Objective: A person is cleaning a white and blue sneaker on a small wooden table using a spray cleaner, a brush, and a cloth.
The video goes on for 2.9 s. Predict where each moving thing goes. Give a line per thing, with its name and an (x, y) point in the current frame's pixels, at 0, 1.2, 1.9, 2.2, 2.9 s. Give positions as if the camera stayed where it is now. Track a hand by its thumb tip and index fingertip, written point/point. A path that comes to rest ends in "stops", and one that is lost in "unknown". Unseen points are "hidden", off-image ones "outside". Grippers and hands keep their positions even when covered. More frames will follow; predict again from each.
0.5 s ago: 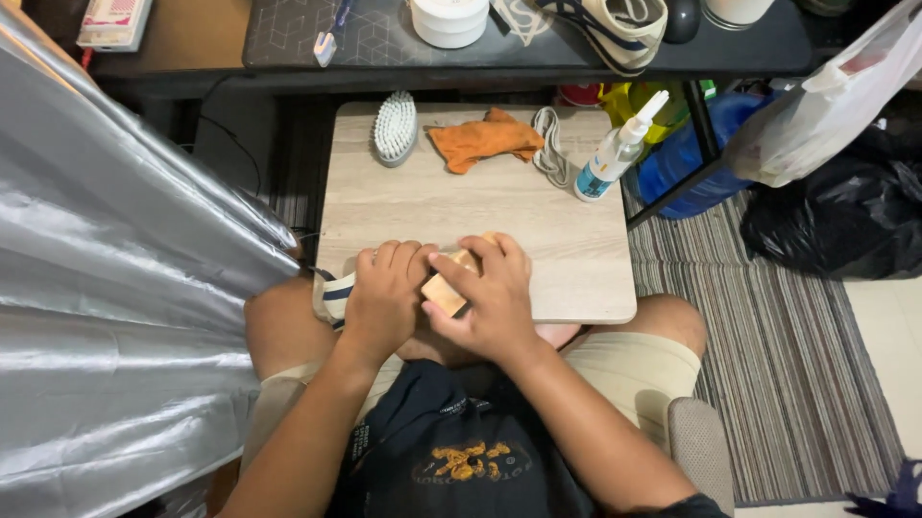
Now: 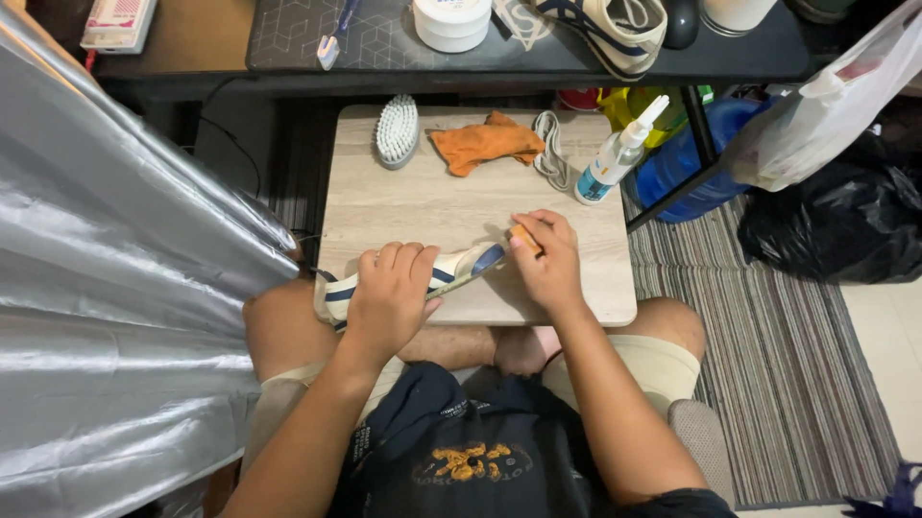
small wooden brush: (524, 240) (532, 239) (466, 287) (513, 253) (477, 287)
left hand: (450, 296)/(434, 248) (449, 295)/(434, 246) (444, 277)/(432, 249) (450, 289)/(435, 248) (431, 292)/(435, 251)
right hand: (513, 239)/(516, 217) (519, 238)/(525, 219) (436, 308)/(451, 265) (495, 257)/(505, 232) (460, 292)/(463, 262)

